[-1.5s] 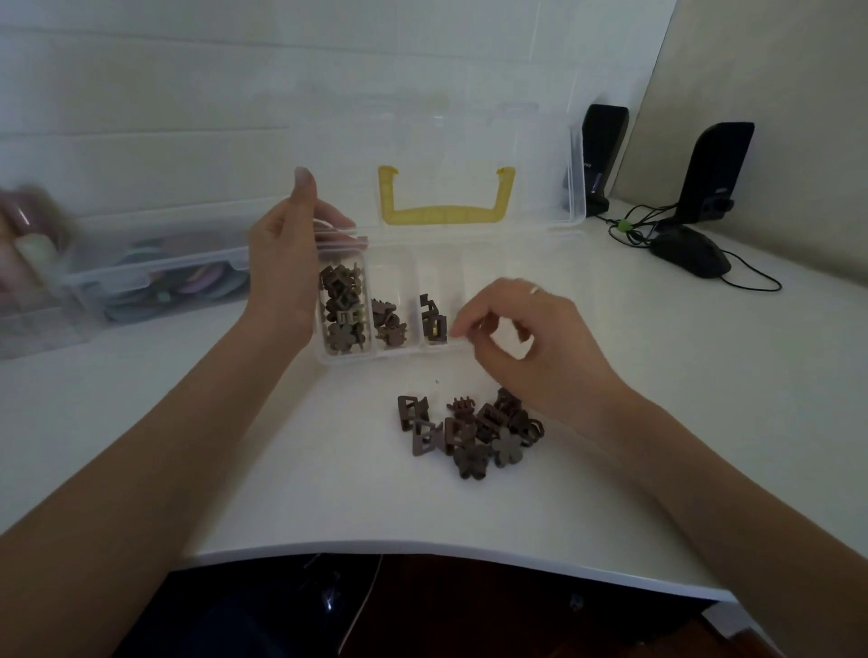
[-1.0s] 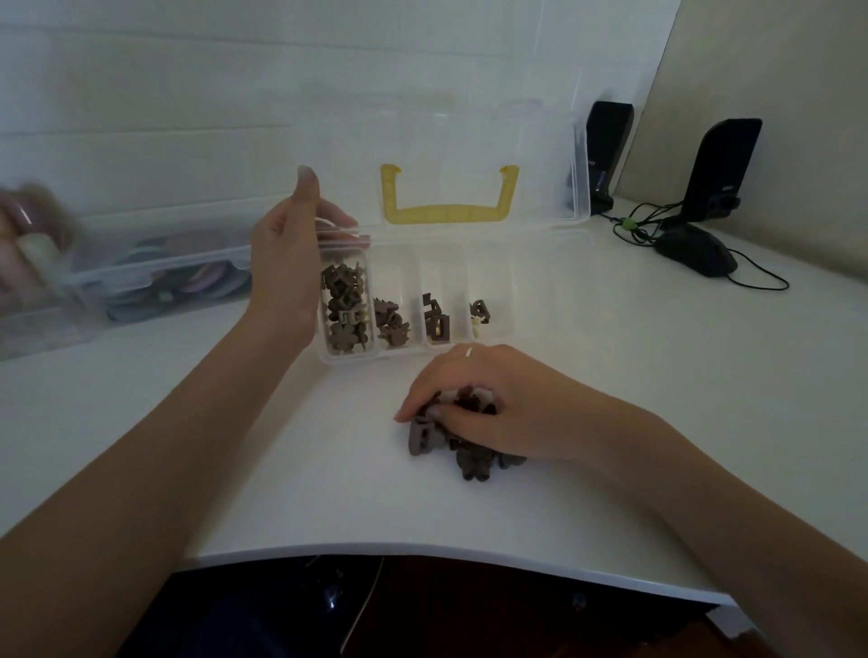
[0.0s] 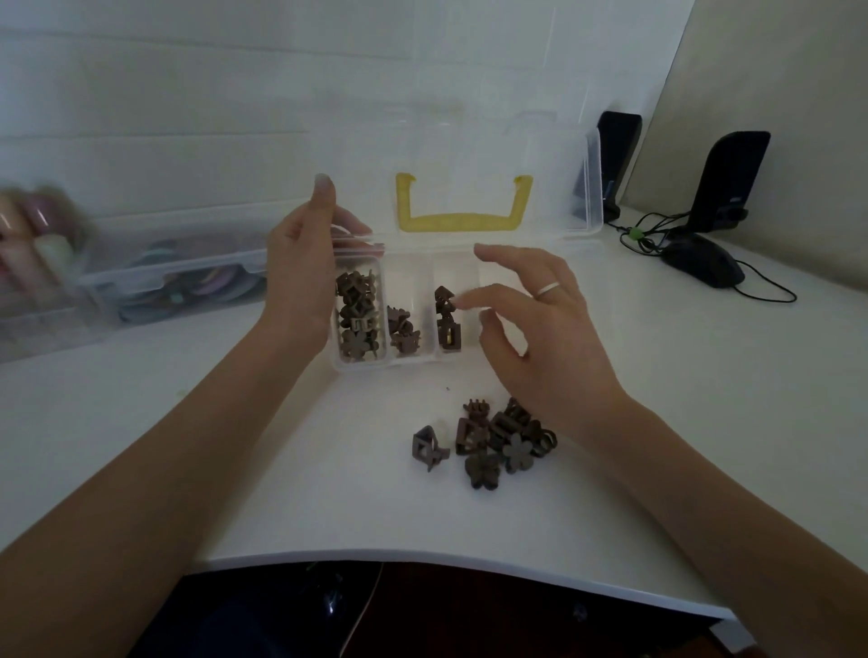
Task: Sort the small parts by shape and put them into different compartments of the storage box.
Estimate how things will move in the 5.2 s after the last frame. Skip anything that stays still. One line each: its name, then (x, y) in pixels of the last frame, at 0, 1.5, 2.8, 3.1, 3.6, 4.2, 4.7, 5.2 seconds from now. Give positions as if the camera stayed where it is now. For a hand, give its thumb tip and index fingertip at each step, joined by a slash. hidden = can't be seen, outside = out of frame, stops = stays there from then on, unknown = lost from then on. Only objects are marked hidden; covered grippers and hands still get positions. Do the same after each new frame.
small brown claw clip: (476, 410) (467, 411) (523, 335) stops
small brown claw clip: (515, 407) (515, 407) (515, 407) (516, 395) (501, 391) (544, 290) hidden hidden
right hand: (490, 312)/(463, 303) (475, 400)/(446, 394) (519, 303)/(507, 301) (495, 367)/(508, 371) (491, 376)/(491, 379) (553, 283)/(540, 271) (495, 338)/(489, 324) (481, 409)/(490, 409)

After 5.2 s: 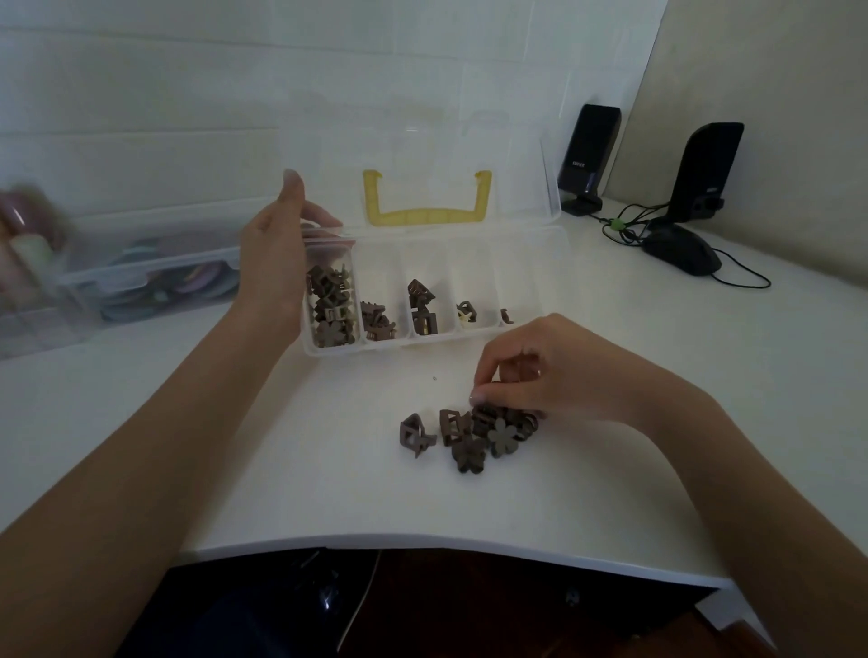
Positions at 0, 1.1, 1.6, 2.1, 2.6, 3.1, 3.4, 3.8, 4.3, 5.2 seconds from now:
small round brown claw clip: hidden (540, 267) (549, 270) (542, 291) (535, 314) stops
dark brown square claw clip: (484, 412) (484, 412) (484, 412) (484, 412) (487, 414) (467, 376) (472, 337) (506, 281) (519, 266) (421, 326)
taupe flower claw clip: (502, 436) (502, 436) (502, 436) (502, 436) (502, 436) (502, 436) (502, 436) (502, 436) (502, 436) (476, 392)
dark brown looped claw clip: (526, 423) (526, 423) (526, 423) (526, 423) (526, 423) (496, 374) (503, 394) stops
right hand: (466, 397)/(476, 396) (546, 276)/(535, 256) (565, 272)/(548, 253) (505, 312)/(487, 300) (476, 467)/(445, 409) (466, 392)/(459, 365) (474, 345)/(471, 332) (511, 294)/(516, 270) (528, 283)/(525, 277) (471, 356)/(474, 357)

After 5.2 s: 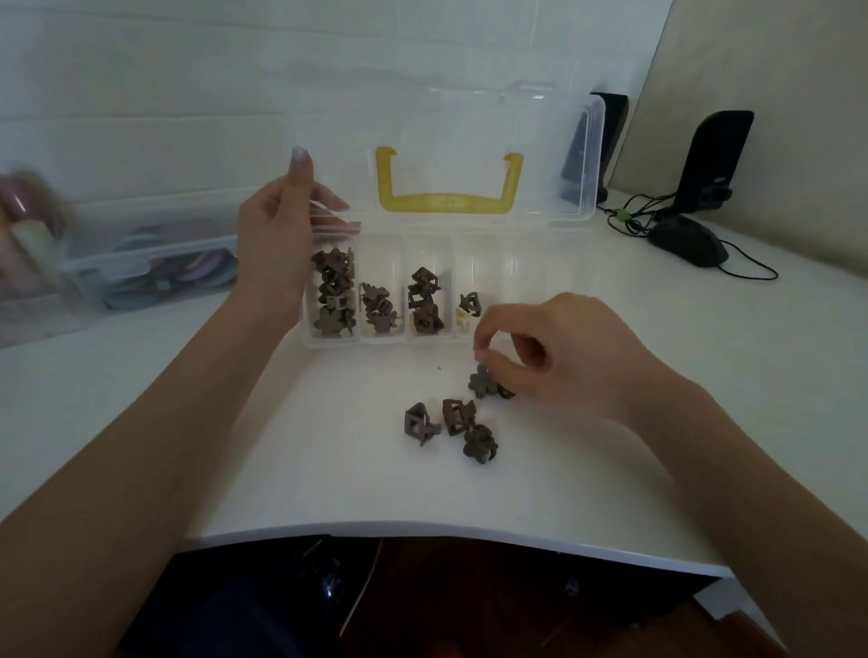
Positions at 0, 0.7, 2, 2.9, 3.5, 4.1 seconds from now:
taupe square claw clip: (420, 423) (420, 423) (420, 423) (513, 255) (480, 266) (428, 286)
taupe flower claw clip: (481, 381) (460, 338) hidden hidden hidden hidden
right hand: (476, 345)/(479, 347) (459, 329)/(463, 332) (398, 442)/(387, 403) (514, 256)/(506, 244) (483, 265)/(489, 256) (490, 320)/(464, 330)

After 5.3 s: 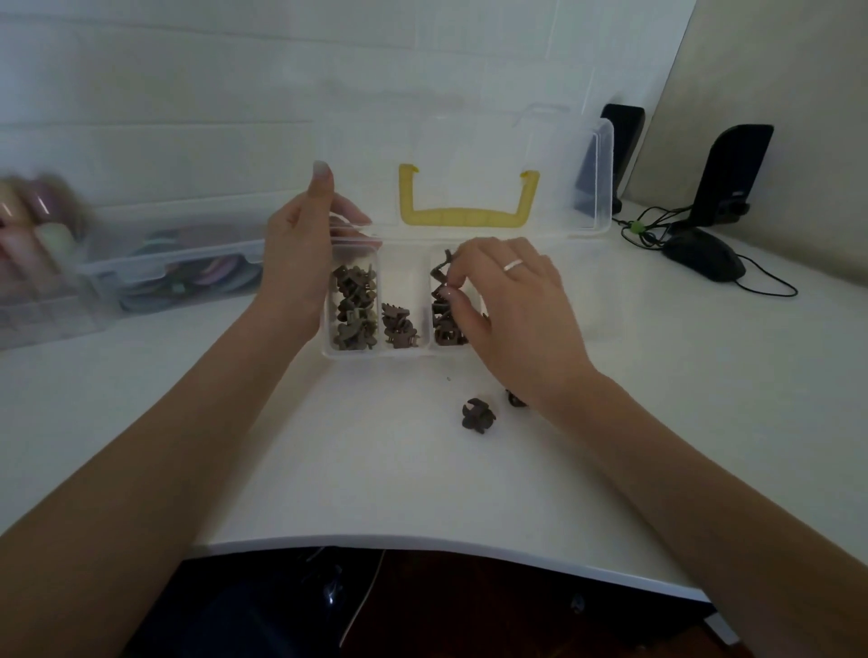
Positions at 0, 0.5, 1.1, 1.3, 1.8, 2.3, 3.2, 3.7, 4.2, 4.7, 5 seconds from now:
clear storage box with yellow handle: (468, 278) (466, 277) (465, 278) (465, 277) (465, 280) (464, 278) (468, 279) (463, 277) (457, 276) (441, 274) (440, 273)
brown square claw clip: (443, 271) (444, 289) stops
dark brown flower claw clip: (477, 415) (477, 415) (479, 411) (485, 407) (516, 281) (358, 291) (351, 264) stops
dark brown looped claw clip: (515, 399) (515, 399) (515, 399) (515, 399) (515, 399) (518, 394) (522, 385) (508, 352) (566, 262) (564, 267) (593, 364)
left hand: (320, 163)/(359, 220) (319, 164)/(358, 220) (315, 164)/(356, 218) (315, 162)/(356, 220) (315, 161)/(355, 218) (314, 160)/(358, 220) (317, 163)/(357, 220) (314, 159)/(357, 217) (309, 156)/(353, 213) (290, 151)/(334, 208) (286, 152)/(332, 207)
right hand: (461, 286)/(460, 287) (456, 299)/(452, 278) (457, 414)/(459, 393) (477, 416)/(472, 410) (501, 281)/(502, 259) (381, 285)/(372, 279) (501, 369)/(521, 354) (484, 343)/(493, 341) (562, 272)/(576, 256) (567, 277)/(568, 273) (605, 256)/(589, 230)

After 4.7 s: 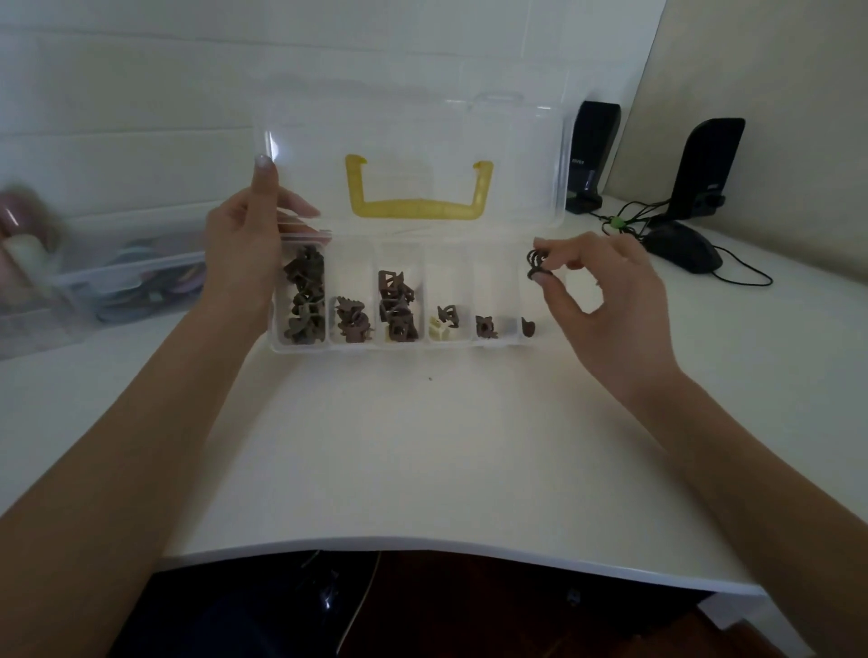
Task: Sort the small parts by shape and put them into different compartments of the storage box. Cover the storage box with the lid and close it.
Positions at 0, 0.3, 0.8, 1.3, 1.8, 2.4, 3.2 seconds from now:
clear storage box with yellow handle: (419, 274) (418, 274) (441, 304) (469, 321) (460, 316) (464, 316) (443, 282)
dark brown looped claw clip: (537, 263) (569, 358) (569, 358) (569, 358) (569, 358) hidden hidden
left hand: (260, 156)/(308, 212) (256, 157)/(306, 211) (290, 194)/(356, 228) (379, 243)/(376, 273) (386, 266)/(390, 237) (443, 311)/(408, 272) (404, 291)/(386, 251)
right hand: (542, 274)/(543, 269) (578, 252)/(562, 226) (583, 236)/(549, 243) (594, 234)/(566, 261) (564, 268)/(543, 256) (514, 343)/(521, 281) (490, 265)/(507, 256)

